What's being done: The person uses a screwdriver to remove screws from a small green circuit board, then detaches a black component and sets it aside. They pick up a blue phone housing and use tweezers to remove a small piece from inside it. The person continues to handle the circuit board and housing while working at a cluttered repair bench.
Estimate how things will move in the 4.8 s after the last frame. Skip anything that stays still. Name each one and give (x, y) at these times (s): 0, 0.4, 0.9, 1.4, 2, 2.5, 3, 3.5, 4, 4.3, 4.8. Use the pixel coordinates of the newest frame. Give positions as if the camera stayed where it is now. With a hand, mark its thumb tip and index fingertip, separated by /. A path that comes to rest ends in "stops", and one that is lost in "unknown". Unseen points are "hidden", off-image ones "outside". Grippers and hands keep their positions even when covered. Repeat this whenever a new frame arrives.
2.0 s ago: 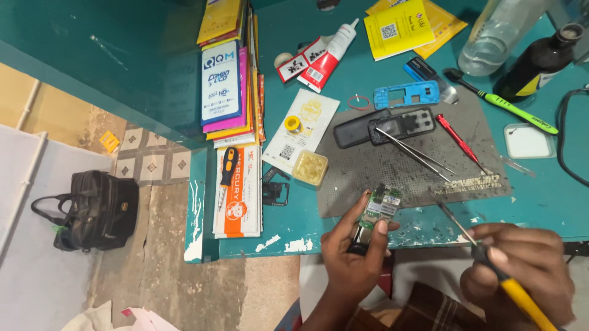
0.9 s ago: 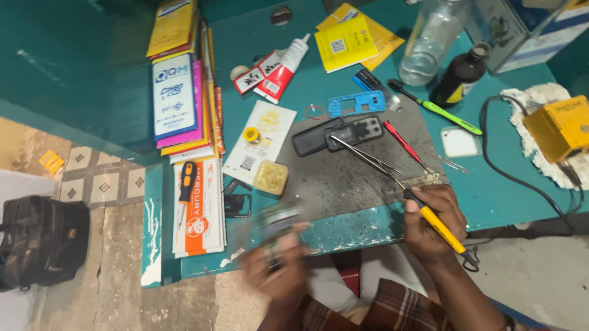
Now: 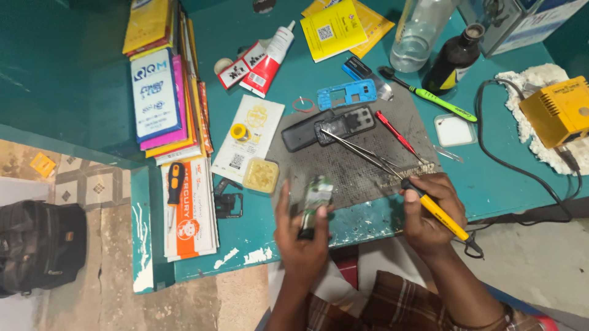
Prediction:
green phone circuit board: (315, 207) (323, 197) (321, 191) (316, 190) (315, 194) (310, 201) (306, 208) (300, 212) (287, 247) (288, 266) (285, 281)
yellow-handled soldering iron: (419, 193) (413, 188) (414, 180) (410, 179) (405, 185) (401, 192) (396, 201) (396, 216) (381, 277) (368, 312) (360, 330)
left hand: (320, 218)/(285, 191) (329, 202)/(295, 173) (327, 196)/(293, 165) (323, 196)/(286, 164) (322, 197)/(287, 167) (317, 206)/(281, 175) (312, 213)/(278, 182) (306, 219)/(292, 192) (292, 254)/(270, 219) (293, 274)/(274, 239) (293, 288)/(272, 249)
right hand: (408, 189)/(414, 182) (406, 184)/(410, 177) (404, 176)/(409, 168) (400, 177)/(406, 169) (397, 180)/(402, 171) (391, 188)/(397, 179) (387, 196)/(393, 187) (381, 211)/(393, 204) (365, 263)/(378, 249) (345, 304)/(356, 295) outside/(343, 321)

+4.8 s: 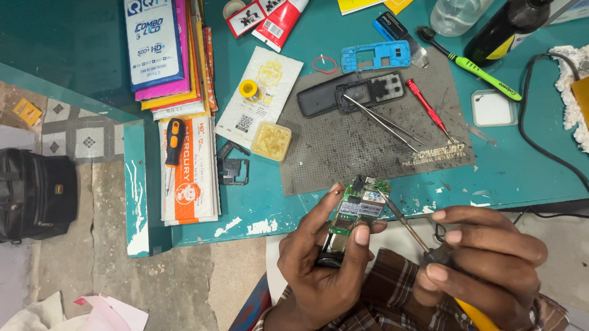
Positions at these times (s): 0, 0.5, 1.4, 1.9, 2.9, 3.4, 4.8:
green phone circuit board: (354, 219) (353, 210) (362, 140) (360, 139) (359, 164) (356, 188) (354, 198)
yellow-handled soldering iron: (447, 274) (474, 265) (466, 140) (467, 134) (481, 201) (457, 234) (498, 166)
left hand: (363, 227)/(339, 184) (360, 219)/(335, 178) (370, 146)/(352, 119) (368, 145)/(351, 117) (364, 173)/(341, 139) (364, 197)/(338, 158) (363, 208)/(335, 168)
right hand: (408, 276)/(428, 263) (436, 247)/(469, 243) (447, 131)/(465, 124) (450, 126)/(472, 117) (448, 197)/(476, 182) (424, 231)/(449, 218) (513, 170)/(486, 173)

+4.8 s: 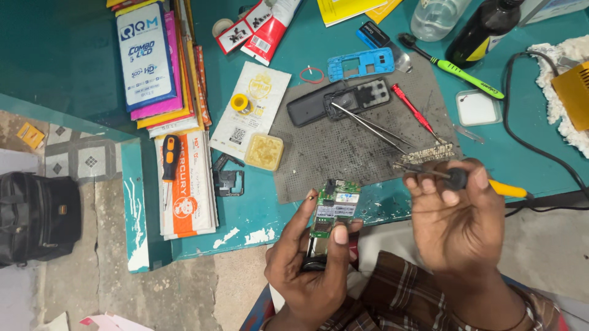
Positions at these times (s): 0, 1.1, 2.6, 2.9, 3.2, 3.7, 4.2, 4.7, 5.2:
green phone circuit board: (331, 221) (333, 231) (333, 236) (333, 237) (333, 238) (331, 239) (301, 237) (306, 242) (313, 222)
yellow-handled soldering iron: (469, 182) (434, 272) (427, 278) (428, 281) (426, 281) (464, 295) (470, 264) (472, 257) (444, 271)
left hand: (340, 230)/(312, 192) (343, 239)/(317, 201) (344, 243)/(316, 207) (343, 244)/(316, 209) (343, 245)/(316, 209) (338, 246)/(312, 212) (310, 246)/(280, 212) (315, 251)/(284, 216) (320, 232)/(297, 197)
right hand: (483, 186)/(458, 189) (406, 270)/(426, 261) (397, 278)/(417, 265) (398, 278)/(418, 267) (398, 280)/(417, 269) (434, 271)/(454, 258) (468, 256)/(457, 260) (474, 249)/(464, 250) (427, 287)/(450, 265)

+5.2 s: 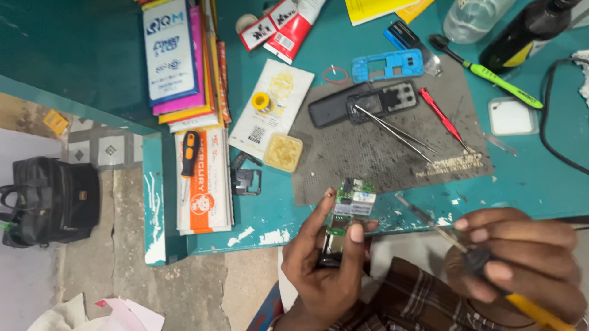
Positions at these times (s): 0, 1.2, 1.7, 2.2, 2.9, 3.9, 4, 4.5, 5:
green phone circuit board: (347, 219) (348, 232) (348, 235) (349, 238) (349, 241) (350, 244) stops
yellow-handled soldering iron: (493, 278) (445, 289) (440, 290) (445, 297) (443, 301) (442, 303) stops
left hand: (354, 229)/(331, 192) (357, 238)/(330, 201) (357, 240)/(330, 205) (357, 244)/(330, 206) (357, 245)/(330, 209) (359, 249)/(331, 213) stops
right hand: (474, 293)/(500, 271) (409, 267)/(449, 275) (403, 279)/(441, 277) (411, 291)/(449, 288) (410, 291)/(444, 283) (407, 290)/(443, 287) (414, 301)/(448, 296) (408, 289)/(446, 292) (411, 293)/(449, 292)

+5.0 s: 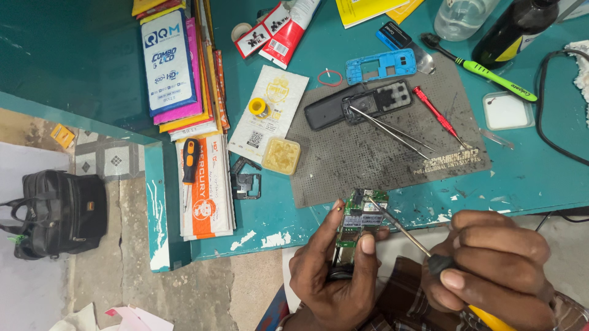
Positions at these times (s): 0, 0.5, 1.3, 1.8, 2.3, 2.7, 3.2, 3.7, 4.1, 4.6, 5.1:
yellow-handled soldering iron: (455, 282) (450, 279) (449, 275) (450, 274) (441, 268) (437, 264) (435, 260) (440, 263) stops
right hand: (421, 272)/(458, 268) (415, 266)/(453, 266) (414, 264)/(449, 263) (414, 265)/(452, 261) (409, 259)/(438, 252) (408, 263)/(433, 249) (405, 267)/(422, 248) (407, 266)/(431, 250) (406, 269)/(428, 251) (407, 266)/(437, 250) (409, 262)/(436, 250)

